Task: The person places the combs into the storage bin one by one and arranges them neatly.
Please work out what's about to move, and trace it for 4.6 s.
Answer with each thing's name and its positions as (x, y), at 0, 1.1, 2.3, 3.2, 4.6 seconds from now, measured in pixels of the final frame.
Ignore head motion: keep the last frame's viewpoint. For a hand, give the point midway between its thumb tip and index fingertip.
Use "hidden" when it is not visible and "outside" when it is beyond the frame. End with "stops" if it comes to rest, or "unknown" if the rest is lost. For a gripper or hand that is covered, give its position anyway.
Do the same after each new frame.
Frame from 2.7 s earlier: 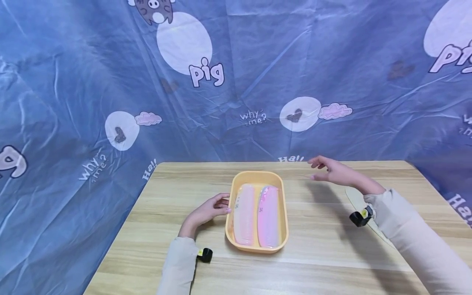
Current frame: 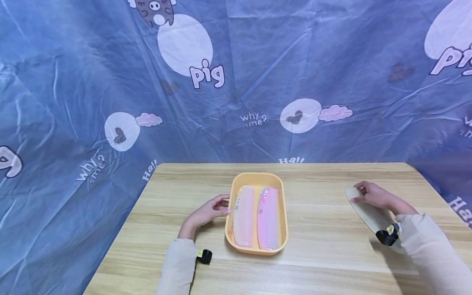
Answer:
pale green comb: (373, 218) (371, 216) (339, 186) (310, 188) (273, 211)
right hand: (362, 195) (372, 183) (367, 159) (338, 160) (291, 180)

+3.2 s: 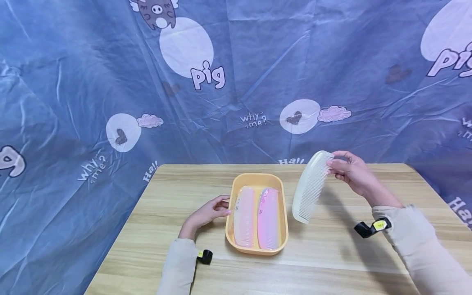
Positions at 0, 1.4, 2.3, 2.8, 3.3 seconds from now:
pale green comb: (310, 186) (274, 209) (270, 211) stops
right hand: (337, 159) (291, 179) (283, 184) stops

